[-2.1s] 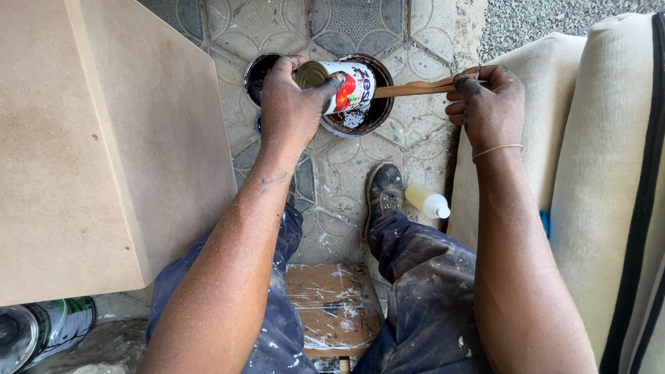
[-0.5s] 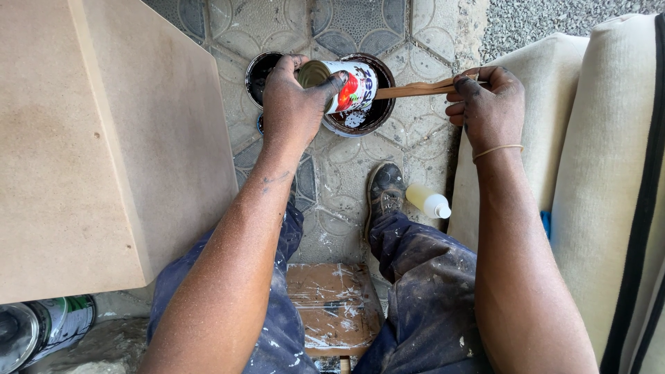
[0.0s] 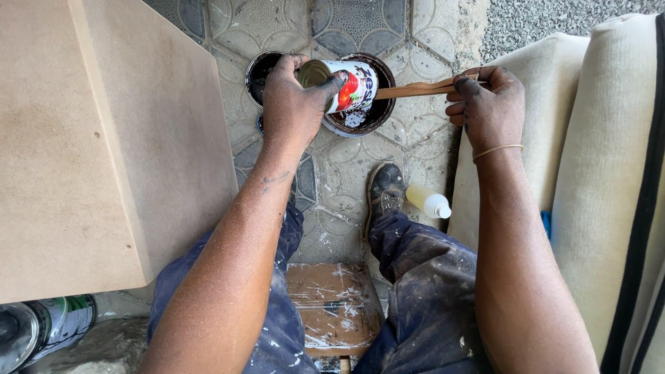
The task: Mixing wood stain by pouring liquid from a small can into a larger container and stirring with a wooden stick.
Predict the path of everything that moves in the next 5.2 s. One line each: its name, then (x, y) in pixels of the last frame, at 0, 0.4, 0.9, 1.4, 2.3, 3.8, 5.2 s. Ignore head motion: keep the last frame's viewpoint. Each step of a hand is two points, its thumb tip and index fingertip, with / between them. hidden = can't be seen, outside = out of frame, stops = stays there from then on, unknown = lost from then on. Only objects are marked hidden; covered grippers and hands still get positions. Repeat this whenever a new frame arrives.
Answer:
small white Zesta tin can: (341, 84) (341, 84) (341, 85) (341, 85) (343, 88) (337, 86) (307, 79)
wooden stirring stick: (428, 88) (428, 89) (428, 89) (428, 90) (428, 90) (425, 91) (443, 80)
left hand: (339, 79)/(307, 59) (340, 78)/(308, 60) (339, 78)/(308, 60) (339, 78)/(307, 61) (338, 81)/(308, 66) (336, 82)/(302, 64) (261, 60)/(283, 47)
right hand: (463, 81)/(463, 78) (465, 83)/(463, 79) (465, 82)/(462, 80) (463, 83)/(461, 80) (464, 82)/(462, 80) (465, 85)/(463, 82) (473, 111)/(469, 114)

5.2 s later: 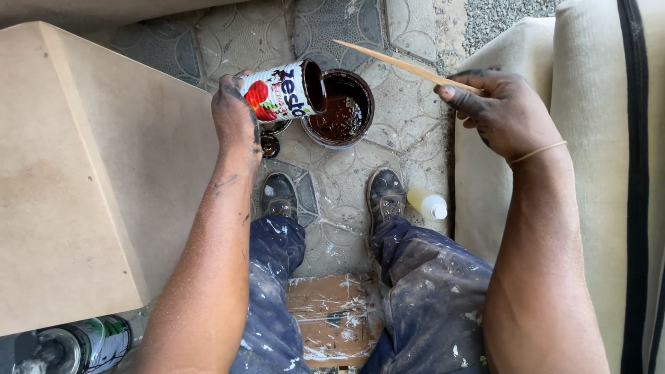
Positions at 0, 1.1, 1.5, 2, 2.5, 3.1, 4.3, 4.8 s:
wooden stirring stick: (407, 66) (355, 116) (348, 89) (345, 86) (347, 116) (357, 95) (364, 119) (394, 122)
left hand: (233, 84)/(253, 68) (239, 73)/(258, 42) (232, 67)/(258, 41) (235, 71)/(260, 44) (233, 74)/(256, 39) (234, 71)/(256, 38) (235, 76)/(257, 36) (232, 78)/(254, 48)
right hand: (442, 92)/(442, 94) (384, 121)/(388, 141) (376, 98)/(374, 86) (378, 101)/(370, 93) (375, 118)/(366, 109) (386, 109)/(379, 97) (399, 122)/(387, 114) (446, 115)/(430, 119)

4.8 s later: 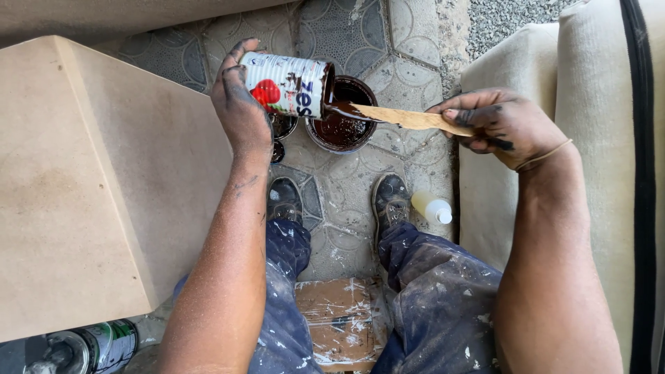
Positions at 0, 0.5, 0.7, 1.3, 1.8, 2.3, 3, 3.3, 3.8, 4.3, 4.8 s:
small white Zesta tin can: (286, 86) (296, 81) (309, 78) (312, 85) (302, 90) (312, 83) (306, 97) (305, 98) (316, 116) (311, 93) (310, 92)
wooden stirring stick: (400, 117) (406, 101) (375, 104) (381, 118) (392, 111) (362, 106) (367, 117) (368, 121) (371, 110) (365, 117) (369, 129)
left hand: (235, 76)/(256, 43) (246, 68)/(257, 55) (274, 67)/(269, 61) (289, 72)/(276, 85) (260, 79)/(272, 96) (273, 80)/(292, 94) (267, 82)/(278, 90) (267, 76)/(281, 80) (292, 97)/(287, 99) (299, 93)/(295, 106) (297, 86)/(290, 106)
right hand: (455, 110)/(437, 114) (446, 103)/(437, 100) (409, 107)/(399, 106) (407, 130)/(398, 128) (421, 128)/(412, 116) (368, 144)/(374, 118) (396, 120)/(381, 122) (393, 117)/(378, 118) (400, 113)/(383, 110) (379, 140)/(379, 130) (390, 147)/(382, 144)

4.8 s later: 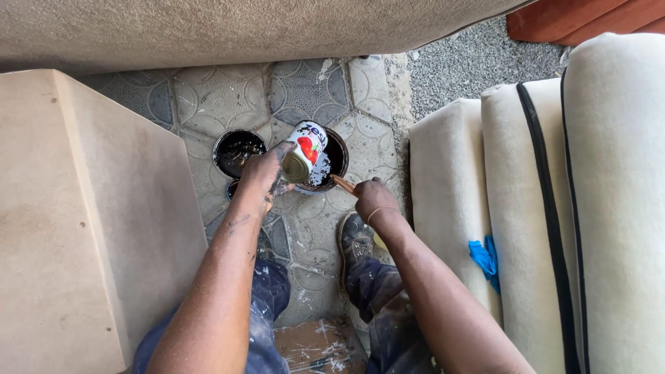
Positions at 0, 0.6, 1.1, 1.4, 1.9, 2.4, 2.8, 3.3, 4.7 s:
small white Zesta tin can: (303, 152) (313, 139) (307, 150) (305, 160) (315, 165) (324, 159) (293, 158) (299, 151) (313, 137)
wooden stirring stick: (344, 184) (361, 164) (361, 184) (366, 169) (379, 164) (397, 164) (365, 153) (381, 135) (396, 114)
left hand: (295, 146)/(282, 161) (313, 146)/(307, 153) (298, 171)/(290, 159) (290, 179)/(285, 166) (293, 193)/(293, 162) (303, 169)/(309, 144) (281, 180)/(279, 144) (284, 177)/(286, 134) (304, 169)/(296, 123)
right hand: (362, 201)/(354, 198) (383, 180)/(372, 173) (387, 191)/(380, 184) (395, 186)/(388, 181) (406, 167)/(402, 162) (432, 158)/(425, 156) (397, 143)/(392, 143) (413, 123)/(407, 125) (437, 112)/(432, 109)

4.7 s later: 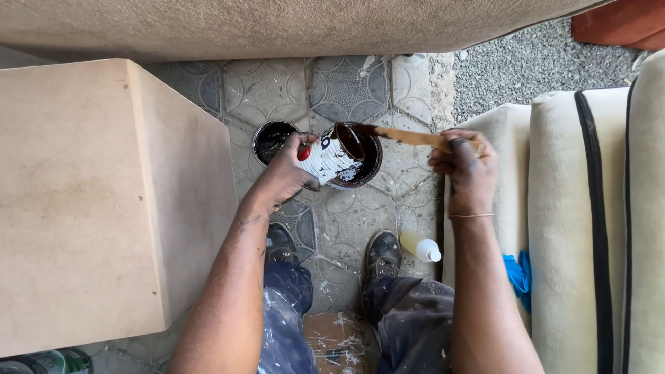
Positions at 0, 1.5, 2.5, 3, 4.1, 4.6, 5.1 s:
small white Zesta tin can: (330, 155) (338, 166) (327, 164) (328, 165) (334, 189) stops
wooden stirring stick: (414, 137) (415, 138) (390, 172) (393, 165) (396, 140) (392, 144) (361, 160)
left hand: (320, 187)/(315, 140) (313, 186)/(327, 149) (311, 188)/(315, 148) (330, 197)/(323, 152) (343, 219)/(332, 214) (331, 170)/(337, 172) (335, 150)/(338, 143)
right hand: (455, 138)/(450, 134) (464, 126)/(452, 128) (412, 177)/(409, 172) (416, 170)/(414, 163) (416, 144)/(416, 135) (404, 136)/(404, 135) (361, 164)/(363, 161)

